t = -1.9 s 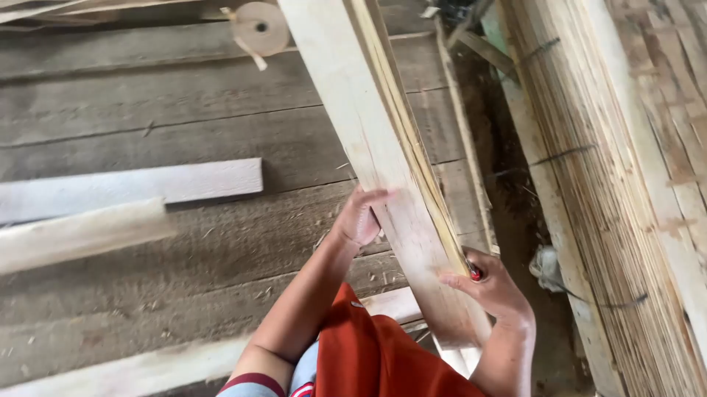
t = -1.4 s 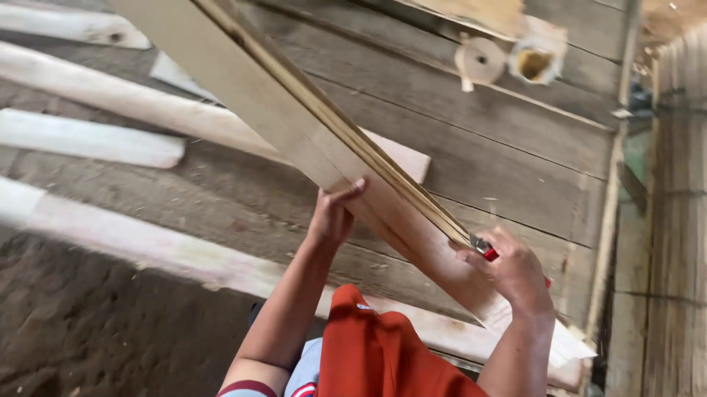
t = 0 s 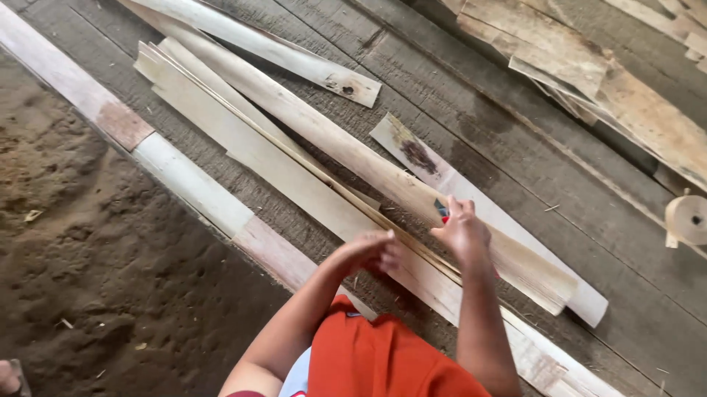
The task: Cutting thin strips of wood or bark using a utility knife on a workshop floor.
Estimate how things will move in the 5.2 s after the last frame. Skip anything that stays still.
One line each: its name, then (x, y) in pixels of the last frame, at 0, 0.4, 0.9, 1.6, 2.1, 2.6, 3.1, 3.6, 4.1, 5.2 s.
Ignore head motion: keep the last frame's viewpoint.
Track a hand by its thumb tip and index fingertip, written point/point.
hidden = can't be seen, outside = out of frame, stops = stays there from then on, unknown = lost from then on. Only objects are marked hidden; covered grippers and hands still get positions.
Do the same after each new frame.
red utility knife: (446, 217) (446, 232) (365, 216) (402, 232) (370, 215) (368, 204) (395, 171) (383, 190) (366, 200) (347, 202)
flat pale veneer strip with pinkish end: (359, 226) (359, 226) (359, 226) (359, 226) (343, 223) (341, 223) (360, 191) (361, 190) (347, 202) (264, 140)
long curled tan veneer strip: (348, 152) (348, 152) (379, 168) (402, 132) stops
yellowish veneer strip with dark knot: hidden hidden hidden hidden (341, 179) (338, 181) (355, 143) (356, 145) (368, 145) (368, 145)
wide curved tan veneer strip: hidden hidden hidden hidden hidden hidden (316, 114) (324, 120) (347, 121) (347, 121)
left hand: (394, 234)/(395, 245) (318, 151)/(313, 159) (371, 160)/(370, 172) (366, 177)/(370, 177) (330, 228)/(324, 226) (330, 222)/(325, 226) (347, 198)/(342, 203) (348, 192)/(348, 188) (335, 180)/(334, 194) (255, 134)/(232, 136)
right hand: (433, 233)/(451, 197) (441, 244)/(448, 217) (409, 176)/(389, 180) (421, 200)/(424, 197) (356, 222)/(373, 208) (357, 221)/(371, 201) (389, 181)/(400, 165) (375, 185)/(386, 169) (359, 212)/(367, 198) (347, 203)/(353, 177)

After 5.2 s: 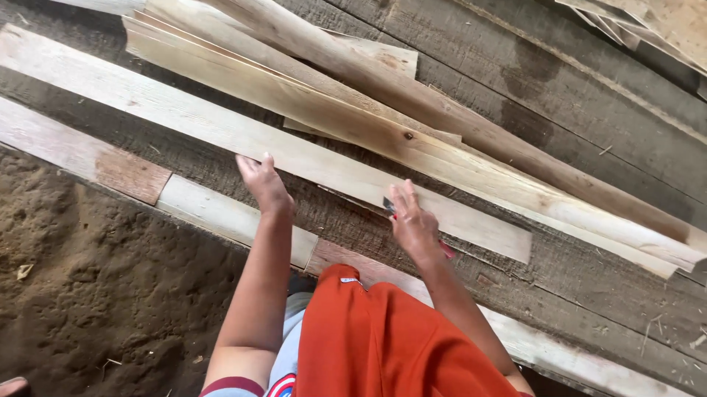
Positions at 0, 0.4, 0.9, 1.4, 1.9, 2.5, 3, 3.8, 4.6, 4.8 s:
red utility knife: (398, 216) (421, 231) (477, 257) (521, 265) (466, 225) (402, 199) (426, 202) (397, 192) (355, 207) (324, 185)
flat pale veneer strip with pinkish end: (265, 143) (278, 152) (312, 175) (331, 185) (275, 162) (296, 169) (308, 178) (295, 146) (271, 111) (217, 77)
left hand: (266, 153)/(237, 158) (391, 222)/(395, 188) (445, 243)/(458, 222) (446, 241)/(466, 220) (402, 239)/(415, 202) (346, 210)/(346, 207) (335, 196)/(337, 204) (317, 165)/(320, 165) (276, 126)/(283, 125) (236, 101)/(246, 98)
right hand: (398, 217)/(397, 185) (431, 238)/(429, 205) (481, 267)/(491, 236) (520, 269)/(525, 247) (466, 234)/(473, 204) (392, 224)/(405, 193) (410, 218)/(410, 209) (383, 206)/(392, 179) (382, 161)/(369, 164) (347, 143)/(344, 148)

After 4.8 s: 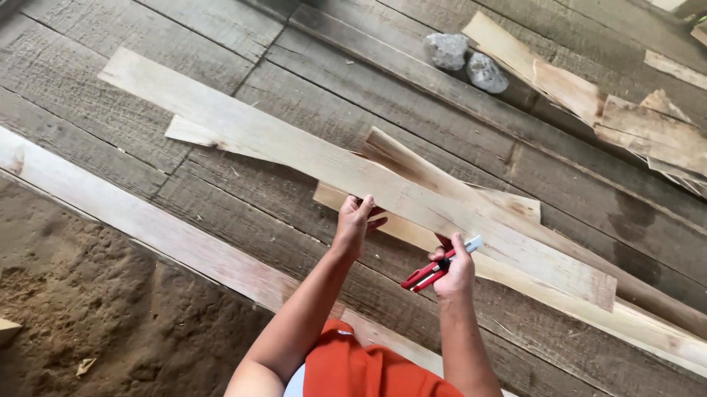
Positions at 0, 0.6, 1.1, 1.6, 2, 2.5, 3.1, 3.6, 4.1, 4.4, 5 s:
red utility knife: (435, 269) (395, 200) (397, 163) (440, 192) (442, 188) (435, 146) (406, 134) (402, 134) (398, 138) (400, 122) (399, 244)
flat pale veneer strip with pinkish end: (365, 182) (329, 127) (316, 100) (286, 84) (286, 88) (272, 76) (255, 65) (256, 67) (249, 73) (281, 69) (281, 69)
left hand: (368, 198)/(371, 196) (315, 126)/(320, 124) (335, 95)/(331, 99) (347, 98)/(326, 78) (348, 100)/(325, 82) (335, 93)/(314, 79) (328, 92)/(307, 75) (335, 94)/(305, 70) (333, 96)/(299, 76) (332, 92)/(322, 74) (355, 236)/(373, 213)
right hand: (458, 235)/(452, 239) (428, 167)/(414, 174) (417, 135)/(410, 142) (456, 164)/(472, 168) (458, 158)/(474, 164) (424, 140)/(440, 143) (394, 127)/(413, 129) (391, 127)/(410, 124) (388, 137)/(401, 130) (394, 123)/(401, 113) (395, 250)/(404, 238)

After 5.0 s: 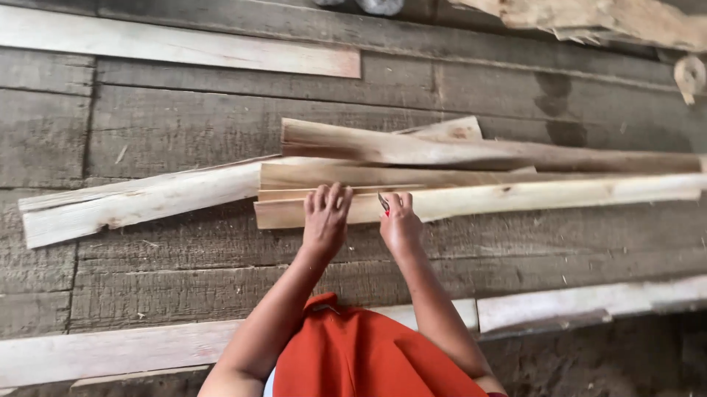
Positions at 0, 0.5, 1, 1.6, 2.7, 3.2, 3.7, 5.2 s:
red utility knife: (386, 210) (438, 221) (461, 199) (467, 182) (465, 219) (450, 215) (451, 215) (464, 235)
yellowish veneer strip with dark knot: (475, 201) (475, 201) (495, 222) (508, 220) stops
pale veneer strip with bark edge: (370, 189) (491, 198) (498, 189) (495, 200) (498, 197) (484, 195) (480, 194) (432, 181)
wide curved tan veneer strip: (442, 178) (442, 178) (442, 178) (480, 173) (436, 162) (417, 142) stops
left hand: (339, 219)/(349, 191) (352, 229)/(357, 216) (383, 244)/(377, 228) (411, 212)/(409, 207) (379, 159)/(385, 168) (404, 179)/(395, 178) (399, 238)/(400, 218) (363, 185)/(371, 192)
right hand: (384, 217)/(387, 201) (436, 220)/(437, 212) (460, 201)/(463, 174) (461, 184)/(467, 159) (444, 194)/(444, 195) (452, 223)/(446, 213) (450, 228)/(449, 216) (474, 197)/(477, 202)

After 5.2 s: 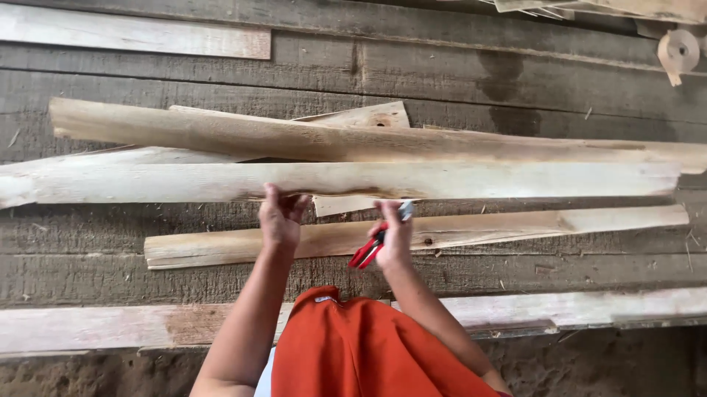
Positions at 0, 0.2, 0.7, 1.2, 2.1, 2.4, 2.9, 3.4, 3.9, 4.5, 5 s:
red utility knife: (376, 240) (426, 219) (428, 216) (424, 219) (356, 232) (366, 229) (420, 226) (407, 216) (389, 229) (456, 209) (493, 179)
pale veneer strip with bark edge: (342, 180) (392, 182) (443, 187) (396, 183) (256, 181) (222, 185) (213, 187) (212, 178) (284, 178) (381, 165) (432, 134)
left hand: (265, 184)/(280, 191) (300, 189)/(314, 194) (305, 190)/(315, 192) (238, 182)/(253, 184) (260, 185)/(269, 197) (236, 193)/(241, 200) (177, 196)/(184, 199) (219, 186)/(221, 190) (315, 180)/(319, 188) (348, 172)/(354, 170) (399, 134)/(405, 135)
right hand: (387, 198)/(392, 204) (448, 191)/(454, 197) (453, 186)/(451, 199) (449, 190)/(451, 200) (367, 188)/(371, 200) (380, 183)/(381, 195) (418, 181)/(424, 190) (425, 176)/(424, 188) (405, 188)/(409, 199) (475, 171)/(476, 183) (507, 143)/(507, 153)

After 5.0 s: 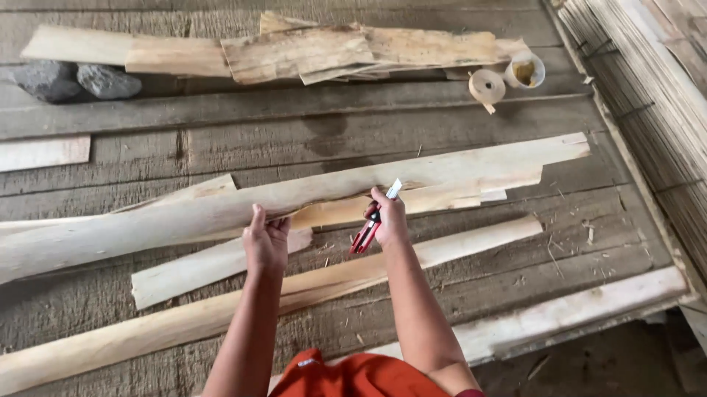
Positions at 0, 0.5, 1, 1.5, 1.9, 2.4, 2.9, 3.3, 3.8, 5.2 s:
red utility knife: (371, 224) (366, 192) (364, 188) (366, 186) (371, 179) (340, 153) (332, 156) (339, 154) (349, 152) (391, 158)
pale veneer strip with bark edge: (293, 196) (352, 158) (373, 149) (365, 148) (374, 139) (372, 134) (375, 131) (383, 128) stops
left hand: (255, 205)/(267, 204) (300, 168)/(310, 169) (306, 150)/(312, 158) (307, 158)/(317, 168) (314, 149)/(330, 166) (282, 164)/(272, 157) (288, 161)/(268, 151) (296, 162)/(270, 149) (295, 160)/(270, 150) (296, 156)/(269, 145)
right hand: (373, 187)/(378, 196) (375, 159)/(381, 164) (372, 157)/(383, 160) (371, 155)/(371, 162) (378, 148)/(376, 157) (337, 159)/(341, 151) (329, 159)/(326, 149) (339, 158)/(337, 147) (349, 157)/(347, 146) (398, 138)/(408, 135)

